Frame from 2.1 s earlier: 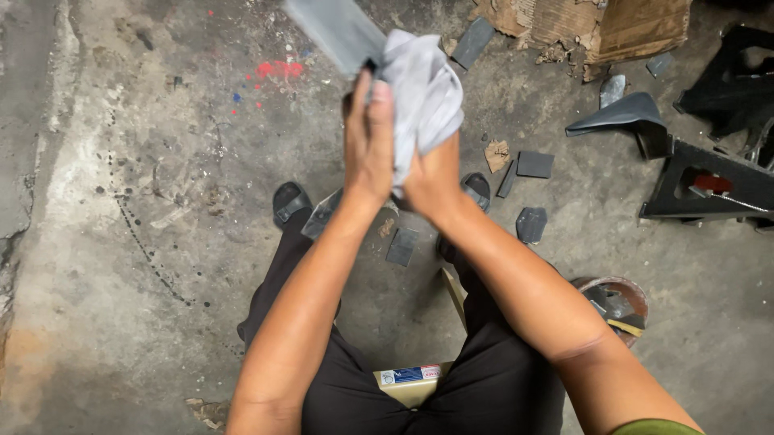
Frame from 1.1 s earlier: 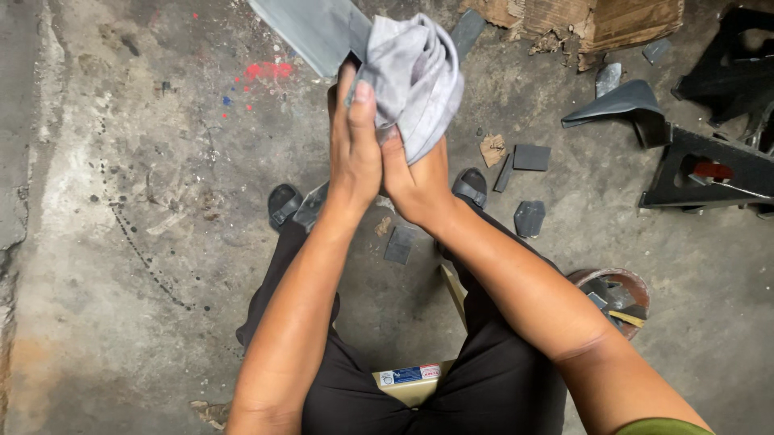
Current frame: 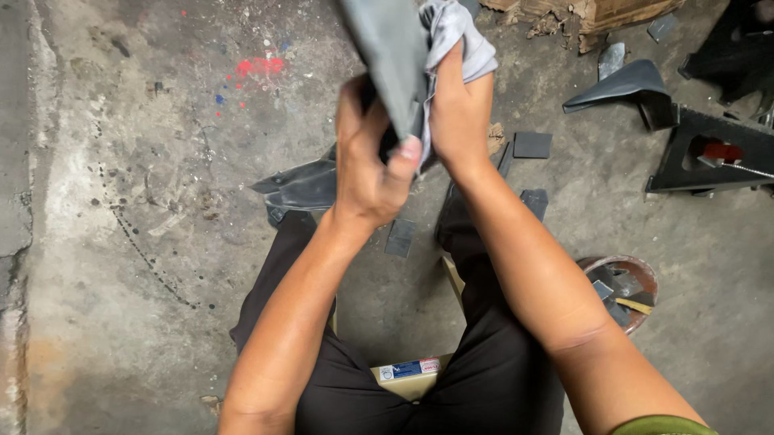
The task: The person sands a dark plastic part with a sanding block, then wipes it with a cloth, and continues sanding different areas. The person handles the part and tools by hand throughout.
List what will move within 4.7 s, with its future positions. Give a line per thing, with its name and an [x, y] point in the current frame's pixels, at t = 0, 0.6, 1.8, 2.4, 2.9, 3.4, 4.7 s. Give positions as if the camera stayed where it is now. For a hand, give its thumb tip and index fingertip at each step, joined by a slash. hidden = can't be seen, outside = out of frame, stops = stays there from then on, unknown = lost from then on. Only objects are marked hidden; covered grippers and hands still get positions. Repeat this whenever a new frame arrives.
dark gray curved plastic mud flap: [397, 79] [294, 63] [241, 82] [210, 87] [196, 82] [208, 81] [276, 50]
light gray cloth: [457, 46] [384, 105] [495, 53] outside [493, 92] [490, 46] [333, 71]
left hand: [408, 143]/[394, 81] [250, 85]/[287, 45] [169, 97]/[231, 49] [132, 109]/[199, 53] [120, 107]/[182, 48] [139, 103]/[204, 48] [249, 78]/[288, 36]
right hand: [451, 18]/[419, 25] [342, 161]/[332, 129] [563, 68]/outside outside [475, 80]/[461, 51] [494, 41]/outside [336, 122]/[353, 35]

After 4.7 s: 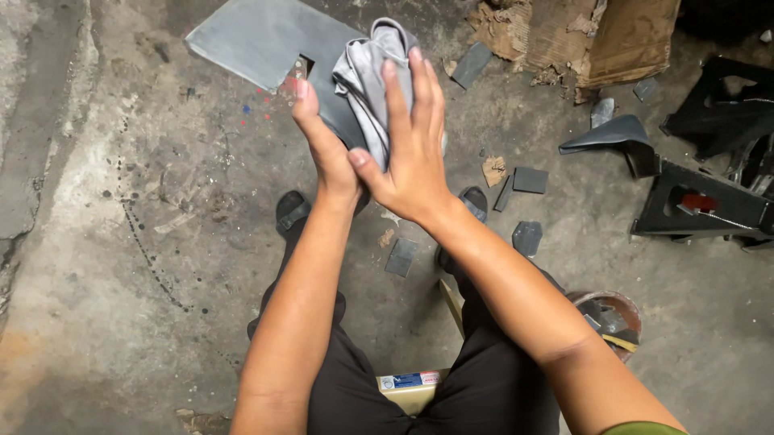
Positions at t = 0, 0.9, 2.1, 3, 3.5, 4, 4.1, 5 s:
dark gray curved plastic mud flap: [317, 66] [380, 102] [352, 126] [427, 153] [358, 90] [391, 111] [381, 98] [410, 141]
light gray cloth: [373, 87] [420, 85] [400, 129] [461, 102] [412, 141] [415, 106] [402, 102] [437, 97]
left hand: [292, 87]/[327, 57] [395, 156]/[412, 112] [319, 129]/[317, 62] [426, 179]/[406, 92] [345, 100]/[373, 79] [364, 132]/[391, 84] [355, 123]/[385, 89] [404, 136]/[406, 71]
right hand: [367, 132]/[396, 58] [435, 117]/[419, 67] [421, 159]/[392, 130] [468, 128]/[451, 92] [398, 145]/[380, 99] [414, 127]/[402, 82] [405, 133]/[391, 93] [461, 123]/[439, 82]

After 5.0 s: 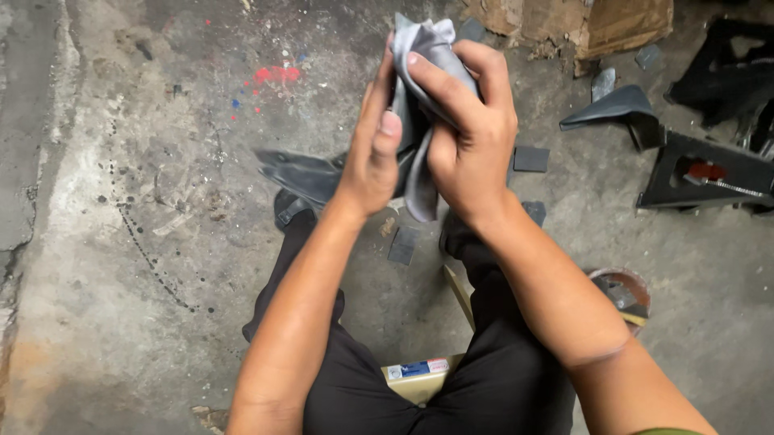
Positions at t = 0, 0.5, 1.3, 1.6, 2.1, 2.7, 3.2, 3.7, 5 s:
dark gray curved plastic mud flap: [404, 127] [411, 121] [395, 119] [391, 110] [319, 90] [304, 66] [312, 68] [311, 69] [323, 72]
light gray cloth: [429, 79] [435, 67] [431, 88] [426, 79] [388, 105] [358, 110] [364, 115] [370, 107] [379, 109]
left hand: [396, 121]/[395, 53] [443, 153]/[391, 53] [408, 140]/[378, 50] [405, 134]/[372, 43] [271, 98]/[308, 67] [310, 93]/[319, 65] [298, 87]/[319, 57] [315, 92]/[309, 57] [326, 93]/[335, 61]
right hand: [456, 105]/[430, 62] [444, 87]/[438, 49] [447, 104]/[420, 69] [437, 96]/[421, 53] [402, 118]/[380, 80] [365, 139]/[359, 91] [381, 140]/[355, 99] [372, 125]/[362, 76] [376, 114]/[372, 79]

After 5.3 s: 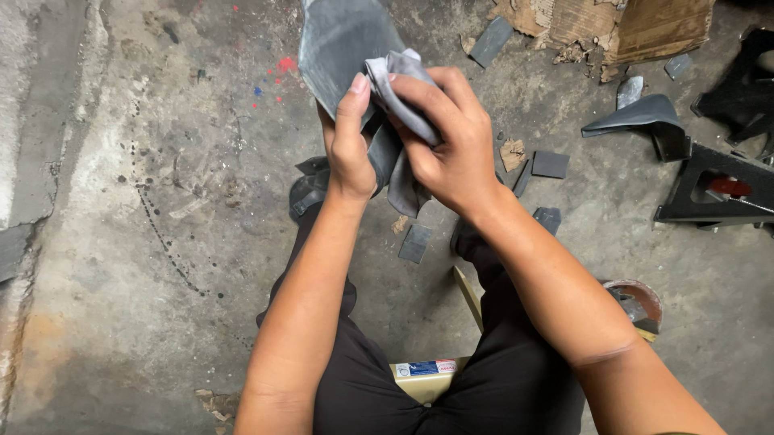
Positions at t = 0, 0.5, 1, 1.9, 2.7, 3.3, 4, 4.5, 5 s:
dark gray curved plastic mud flap: [348, 63] [379, 70] [368, 68] [366, 69] [369, 72] [404, 90] [413, 85] [405, 88] [431, 107]
light gray cloth: [402, 106] [430, 94] [417, 98] [417, 99] [417, 101] [448, 90] [451, 92] [436, 96] [460, 90]
left hand: [354, 86]/[365, 56] [380, 88]/[380, 50] [369, 88]/[376, 52] [371, 89]/[380, 58] [376, 91]/[379, 56] [425, 111]/[386, 44] [420, 103]/[414, 47] [423, 102]/[396, 39] [420, 105]/[416, 43]
right hand: [401, 115]/[394, 80] [430, 93]/[433, 53] [415, 104]/[417, 61] [411, 107]/[413, 69] [414, 108]/[416, 66] [438, 84]/[453, 44] [448, 87]/[454, 50] [439, 98]/[444, 58] [456, 86]/[463, 53]

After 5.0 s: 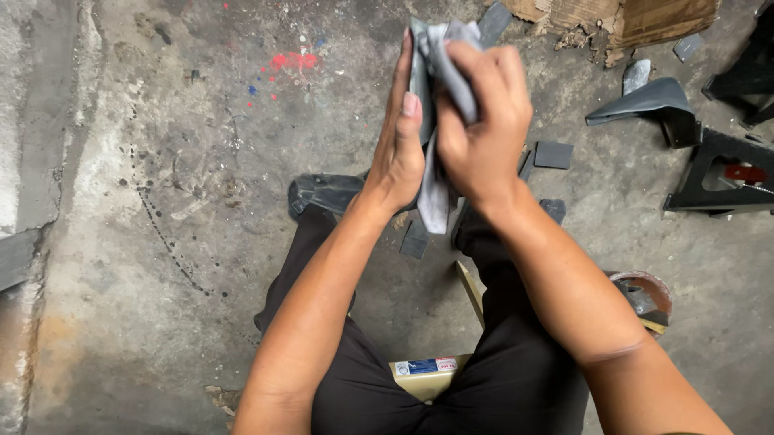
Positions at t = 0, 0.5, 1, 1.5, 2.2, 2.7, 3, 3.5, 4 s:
dark gray curved plastic mud flap: [422, 103] [392, 104] [412, 92] [416, 103] [370, 106] [455, 264] outside outside outside
light gray cloth: [450, 85] [418, 100] [445, 86] [443, 97] [385, 164] [456, 354] outside outside outside
left hand: [408, 102]/[405, 36] [364, 85]/[379, 32] [391, 80]/[383, 18] [407, 88]/[401, 31] [323, 133]/[377, 105] [401, 333]/[421, 182] outside/[509, 338] outside/[591, 417] outside
right hand: [447, 80]/[451, 46] [413, 101]/[414, 68] [444, 85]/[444, 47] [434, 95]/[438, 63] [387, 195]/[378, 160] [463, 348]/[468, 357] outside outside outside

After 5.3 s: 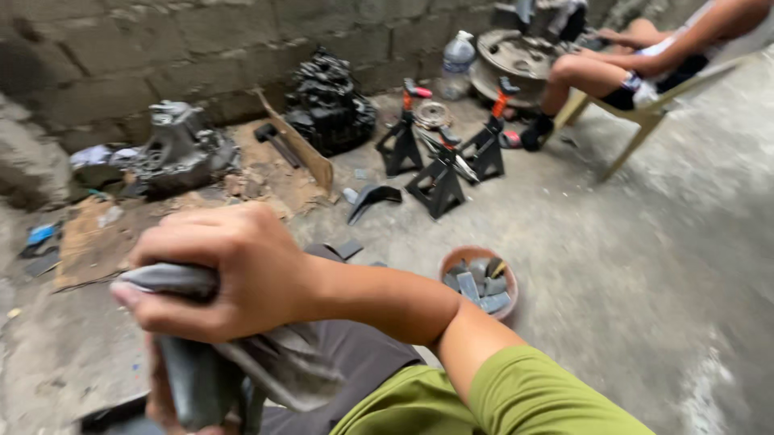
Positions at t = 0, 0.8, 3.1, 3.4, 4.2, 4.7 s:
dark gray curved plastic mud flap: [200, 381] [149, 416] [140, 350] [106, 337] [137, 260] [121, 252]
light gray cloth: [236, 332] [259, 339] [259, 279] stops
gray rectangular sanding pad: [329, 373] [329, 373] [329, 373] [329, 374] [257, 234] [155, 233]
left hand: [154, 403]/[145, 305] outside/[130, 350] [81, 334]/[124, 326] [75, 329]/[112, 337] [86, 299]/[138, 246] [68, 262]/[118, 229]
right hand: [137, 312]/[158, 289] [220, 369]/[227, 337] [276, 331]/[286, 310] [326, 373]/[308, 353] [264, 231]/[252, 209] [187, 241]/[169, 208]

